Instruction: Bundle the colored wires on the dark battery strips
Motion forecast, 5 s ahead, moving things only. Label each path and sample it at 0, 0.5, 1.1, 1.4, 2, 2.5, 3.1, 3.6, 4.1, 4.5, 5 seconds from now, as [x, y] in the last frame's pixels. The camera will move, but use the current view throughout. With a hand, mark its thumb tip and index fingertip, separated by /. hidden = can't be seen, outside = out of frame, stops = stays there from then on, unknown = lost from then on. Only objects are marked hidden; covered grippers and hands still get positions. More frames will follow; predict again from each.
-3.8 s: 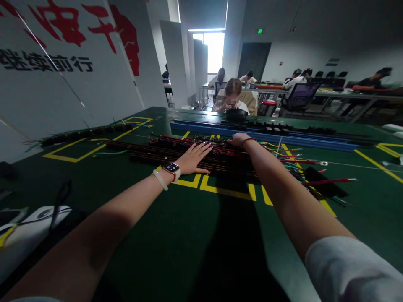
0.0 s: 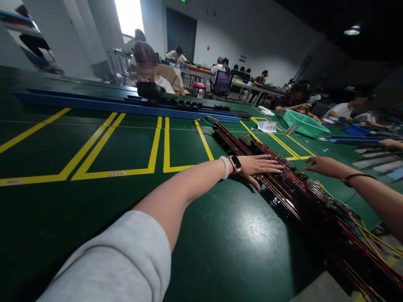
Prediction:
bunch of dark battery strips with wires: [299, 193] [262, 163] stops
dark battery strip with colored wires: hidden hidden hidden hidden [229, 188] [123, 180] [28, 192] [20, 193] [28, 191] outside hidden
left hand: [261, 187]/[281, 172] [183, 155]/[198, 148] outside outside [1, 177]/[6, 151] outside outside [23, 194]/[47, 170] [19, 194]/[42, 175] outside/[4, 172] [52, 239]/[79, 238]

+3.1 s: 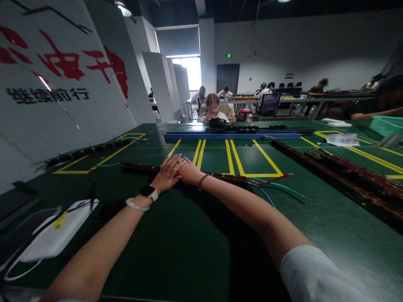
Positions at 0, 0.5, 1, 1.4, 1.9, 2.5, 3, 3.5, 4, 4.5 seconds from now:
dark battery strip with colored wires: [188, 175] [187, 175] [188, 175] [175, 175] [159, 179] [157, 177] stops
left hand: [181, 176]/[185, 162] [186, 176]/[189, 167] [185, 176]/[187, 169] [176, 168]/[178, 166] [223, 187]/[223, 193] [234, 196]/[238, 220] [226, 191]/[234, 195] [226, 192]/[231, 196] [228, 194]/[232, 198] [229, 195]/[232, 198]
right hand: [175, 174]/[171, 163] [250, 192]/[253, 173] [261, 186]/[263, 185] [234, 190]/[238, 191] [218, 197]/[221, 196] [226, 198]/[230, 201] [227, 199]/[231, 202] [226, 203]/[227, 198] [230, 203]/[246, 211] [237, 184]/[243, 187]

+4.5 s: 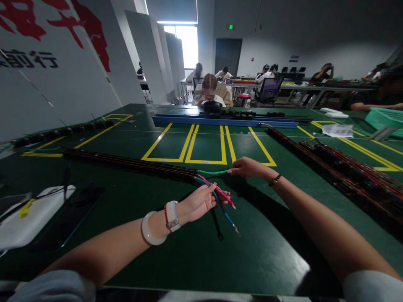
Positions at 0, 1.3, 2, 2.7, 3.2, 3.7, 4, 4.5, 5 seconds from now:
dark battery strip with colored wires: [136, 164] [135, 154] [131, 162] stops
left hand: [217, 185]/[220, 189] [213, 180]/[216, 189] [213, 183]/[216, 188] [214, 183]/[218, 188] [215, 184]/[209, 194] [211, 189]/[202, 198] [211, 188]/[206, 198] [215, 188]/[209, 198] [216, 181]/[212, 199]
right hand: [227, 173]/[233, 176] [227, 184]/[221, 181] [206, 154]/[209, 164] [206, 154]/[205, 160] [227, 172]/[225, 171] [227, 172]/[225, 171] [225, 170]/[218, 166] [210, 175]/[204, 176] [215, 197]/[215, 183]

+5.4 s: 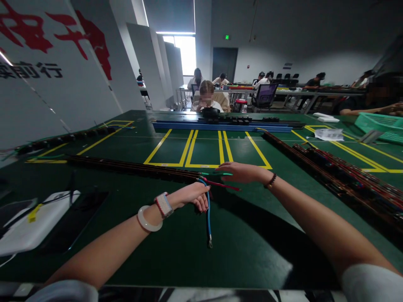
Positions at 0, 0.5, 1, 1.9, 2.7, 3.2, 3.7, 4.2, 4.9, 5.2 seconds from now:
left hand: [213, 186]/[210, 201] [212, 186]/[212, 199] [212, 185]/[217, 196] [216, 183]/[221, 188] [215, 184]/[218, 189] [215, 184]/[219, 188] [213, 185]/[215, 190] [213, 184]/[216, 187] [213, 187]/[211, 190] [212, 187]/[211, 190]
right hand: [221, 180]/[215, 172] [215, 188]/[222, 191] [212, 187]/[217, 203] [214, 192]/[219, 195] [215, 200]/[233, 208] [224, 180]/[231, 187] [216, 162]/[222, 162] [224, 188]/[217, 179] [197, 156]/[201, 161] [181, 163]/[186, 164]

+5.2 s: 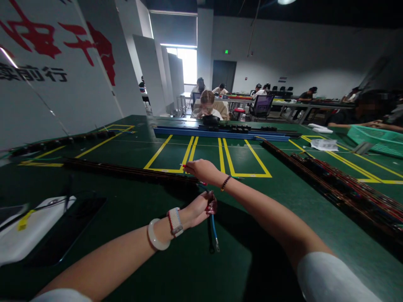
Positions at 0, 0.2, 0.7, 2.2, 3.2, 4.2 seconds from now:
left hand: [214, 194]/[213, 198] [214, 195]/[216, 196] [212, 192]/[207, 201] [215, 196]/[211, 209] [215, 193]/[217, 200] [214, 191]/[218, 194]
right hand: [183, 169]/[188, 171] [206, 163]/[201, 166] [226, 179]/[222, 176] [222, 191]/[222, 194] [218, 196]/[226, 195] [220, 203]/[223, 200]

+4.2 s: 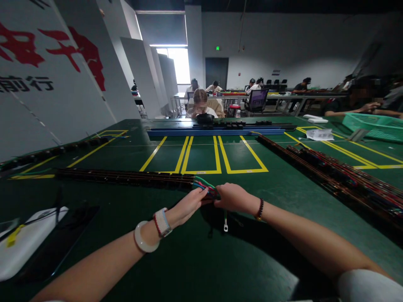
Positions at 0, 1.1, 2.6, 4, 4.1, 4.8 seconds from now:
left hand: [210, 190]/[214, 193] [213, 189]/[216, 191] [212, 189]/[215, 191] [213, 190]/[214, 192] [213, 192]/[214, 193] [208, 193]/[202, 204]
right hand: [217, 202]/[220, 199] [218, 198]/[222, 198] [224, 189]/[215, 182] [209, 160]/[206, 167] [219, 166]/[216, 166] [226, 174]/[221, 173]

